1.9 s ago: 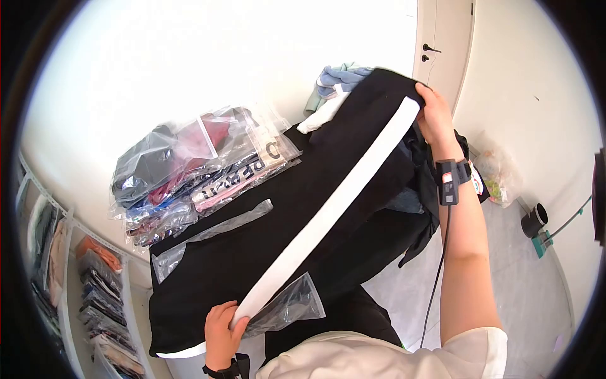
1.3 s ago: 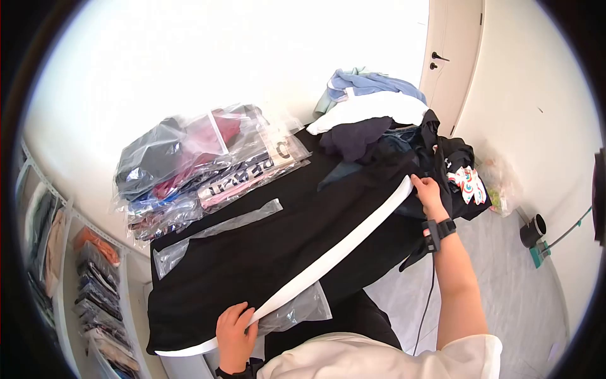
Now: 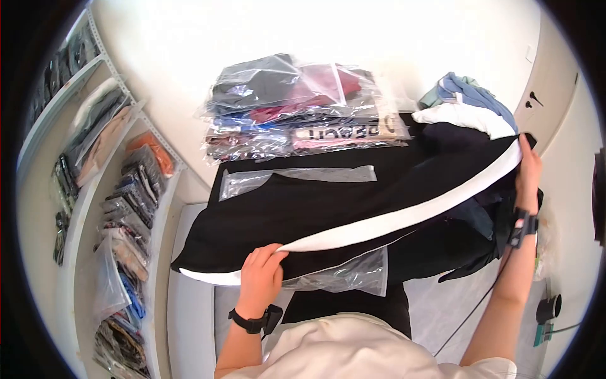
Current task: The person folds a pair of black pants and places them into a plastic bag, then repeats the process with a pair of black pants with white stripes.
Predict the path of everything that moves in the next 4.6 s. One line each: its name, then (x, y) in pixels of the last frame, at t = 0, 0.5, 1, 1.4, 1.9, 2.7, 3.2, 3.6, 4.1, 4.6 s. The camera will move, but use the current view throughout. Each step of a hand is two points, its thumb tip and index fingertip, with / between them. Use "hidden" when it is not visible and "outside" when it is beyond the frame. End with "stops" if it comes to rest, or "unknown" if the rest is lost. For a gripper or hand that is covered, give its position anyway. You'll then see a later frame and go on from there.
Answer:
black pants with white stripes: (346, 213) (341, 198) (342, 181) (380, 228) (398, 127) (364, 213) (353, 218) (348, 221) (369, 223) (311, 221)
left hand: (279, 264)/(284, 255) (250, 274)/(247, 265) (148, 242)/(139, 227) (107, 233)/(97, 227) (144, 197)/(145, 176) (217, 253)/(212, 230) (207, 240)/(215, 222) (205, 272)/(213, 255) (265, 254)/(265, 237) (256, 222)/(280, 215)
right hand: (522, 135)/(517, 142) (542, 87)/(532, 92) (548, 79)/(539, 86) (562, 114)/(554, 120) (541, 139)/(535, 144) (517, 202)/(520, 207) (517, 204)/(520, 208) (517, 204)/(522, 210) (518, 198)/(520, 197) (351, 236)/(342, 207)

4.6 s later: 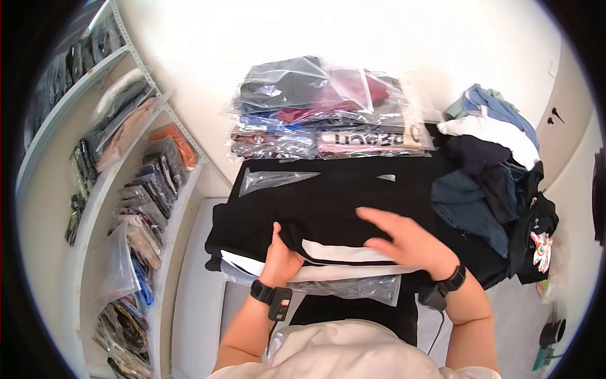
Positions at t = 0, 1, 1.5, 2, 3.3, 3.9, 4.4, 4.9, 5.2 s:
black pants with white stripes: (331, 226) (309, 235) (310, 230) (324, 222) (348, 247) (341, 252) (332, 253) (332, 249) (336, 246)
left hand: (276, 222)/(301, 217) (217, 238)/(205, 235) (217, 236)/(211, 243) (215, 212)/(210, 214) (313, 254)/(309, 245) (302, 280)/(287, 259) (297, 284)/(294, 277) (284, 277)/(276, 266) (297, 296)/(293, 281)
right hand: (370, 244)/(364, 215) (438, 208)/(435, 209) (394, 221)/(399, 219) (430, 197)/(428, 185) (383, 256)/(386, 238) (323, 210)/(320, 199) (305, 197)/(307, 196) (311, 191)/(307, 181) (322, 246)/(312, 227)

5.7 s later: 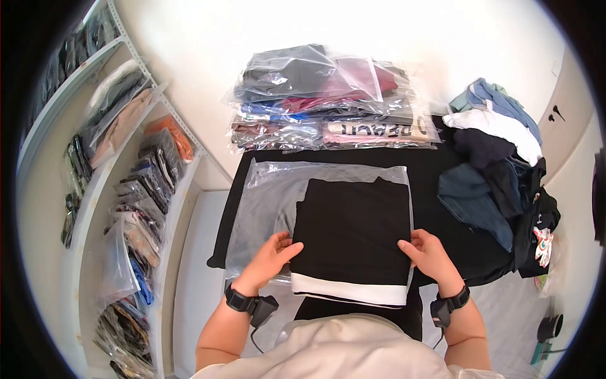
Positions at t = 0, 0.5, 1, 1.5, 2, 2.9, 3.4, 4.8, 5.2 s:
black pants with white stripes: (352, 242) (362, 245) (421, 248) (482, 242) (450, 253) (407, 267) (376, 268) (265, 232) (262, 229)
clear plastic zip bag: (314, 223) (314, 223) (314, 223) (318, 223) (292, 223) (282, 216) (295, 220) (283, 236) (290, 234)
left hand: (299, 246)/(288, 234) (326, 238)/(326, 225) (419, 270)/(425, 233) (352, 290)/(374, 268) (366, 287)/(359, 276) (336, 282)/(333, 247) (343, 297)/(367, 247) (326, 324)/(366, 291) (322, 331)/(363, 303)
right hand: (400, 243)/(407, 241) (402, 240)/(392, 233) (424, 260)/(415, 234) (488, 250)/(484, 231) (454, 257)/(449, 234) (426, 295)/(409, 267) (376, 258)/(365, 247) (290, 296)/(262, 271) (299, 280)/(278, 254)

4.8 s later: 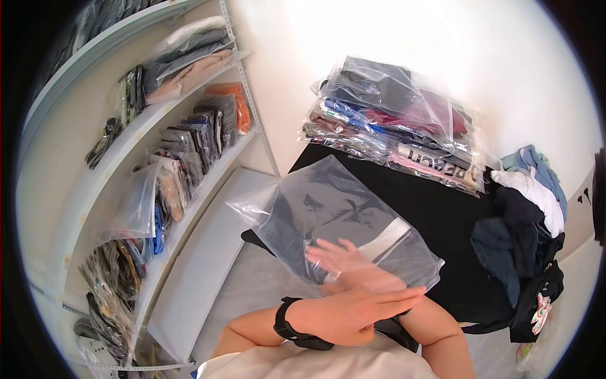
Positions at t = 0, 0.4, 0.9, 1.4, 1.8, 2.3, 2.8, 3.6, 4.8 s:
black pants with white stripes: (327, 223) (326, 218) (319, 207) (320, 210) (351, 213) (363, 215) (366, 217) (375, 227) (361, 231)
clear plastic zip bag: (336, 232) (340, 233) (333, 236) (343, 240) (372, 231) (394, 236) (395, 236) (402, 244) (390, 241)
left hand: (370, 320)/(426, 293) (359, 328)/(408, 307) (320, 216)/(317, 177) (318, 243)/(315, 214) (357, 272)/(363, 240) (379, 305)/(391, 285) (400, 300)/(403, 294) (365, 250)/(366, 226) (325, 307)/(327, 294)
right hand: (327, 289)/(310, 258) (340, 277)/(332, 247) (358, 261)/(352, 243) (428, 252)/(435, 247) (452, 199)/(449, 199) (430, 304)/(431, 297) (427, 315)/(428, 311) (460, 303)/(464, 292) (403, 287)/(410, 262)

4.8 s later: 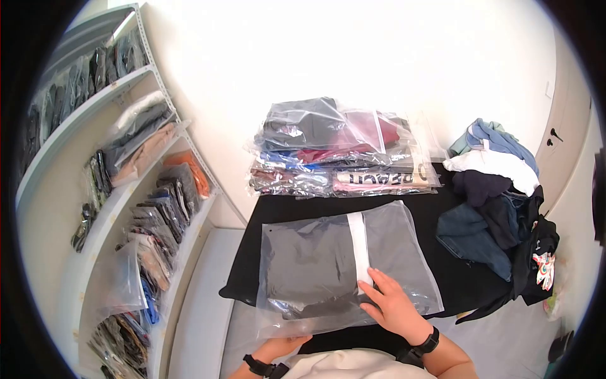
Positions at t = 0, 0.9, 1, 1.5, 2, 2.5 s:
black pants with white stripes: (317, 265) (307, 253) (296, 261) (258, 112) (308, 117) (303, 115)
clear plastic zip bag: (346, 267) (339, 275) (328, 275) (313, 138) (347, 127) (338, 126)
left hand: (308, 340)/(307, 327) (285, 259)/(292, 254) (270, 255)/(275, 246) (218, 113)/(224, 104) (300, 128)/(299, 127) (282, 126)/(286, 125)
right hand: (365, 306)/(363, 283) (432, 260)/(432, 254) (430, 266)/(431, 259) (427, 264)/(430, 259) (430, 258)/(430, 255) (432, 259)/(432, 256)

